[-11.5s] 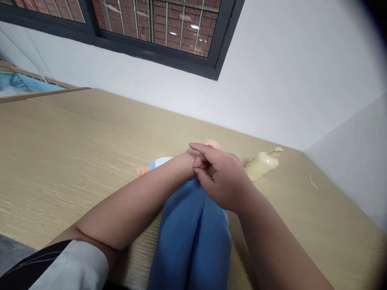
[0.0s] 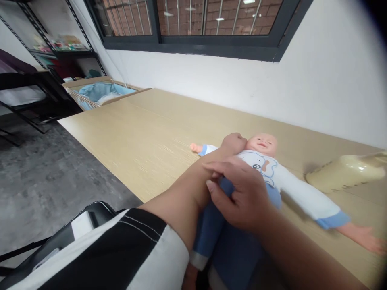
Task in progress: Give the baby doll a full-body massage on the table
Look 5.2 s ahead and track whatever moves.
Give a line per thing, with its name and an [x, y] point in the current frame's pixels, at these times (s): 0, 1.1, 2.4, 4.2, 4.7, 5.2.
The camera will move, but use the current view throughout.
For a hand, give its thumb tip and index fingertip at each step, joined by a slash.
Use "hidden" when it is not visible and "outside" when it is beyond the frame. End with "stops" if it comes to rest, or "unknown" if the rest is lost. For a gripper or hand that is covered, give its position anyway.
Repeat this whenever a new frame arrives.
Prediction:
baby doll in white shirt and blue pants: [233, 192] [233, 192] [258, 193] hidden [260, 194] [260, 192]
left hand: [243, 141]/[242, 142] [233, 151]/[232, 153] [263, 140]/[258, 137] unknown
right hand: [211, 185]/[202, 168] [215, 176]/[205, 162] [269, 142]/[269, 140] unknown

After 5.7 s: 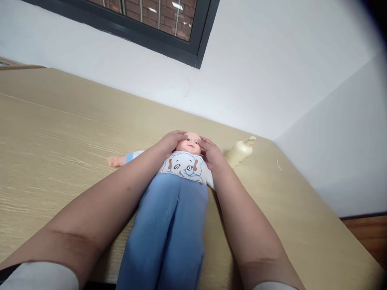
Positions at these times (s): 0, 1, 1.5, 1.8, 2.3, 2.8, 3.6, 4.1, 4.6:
baby doll in white shirt and blue pants: [178, 193] [179, 192] [178, 192] [178, 192] [177, 191] [175, 191] [170, 191] stops

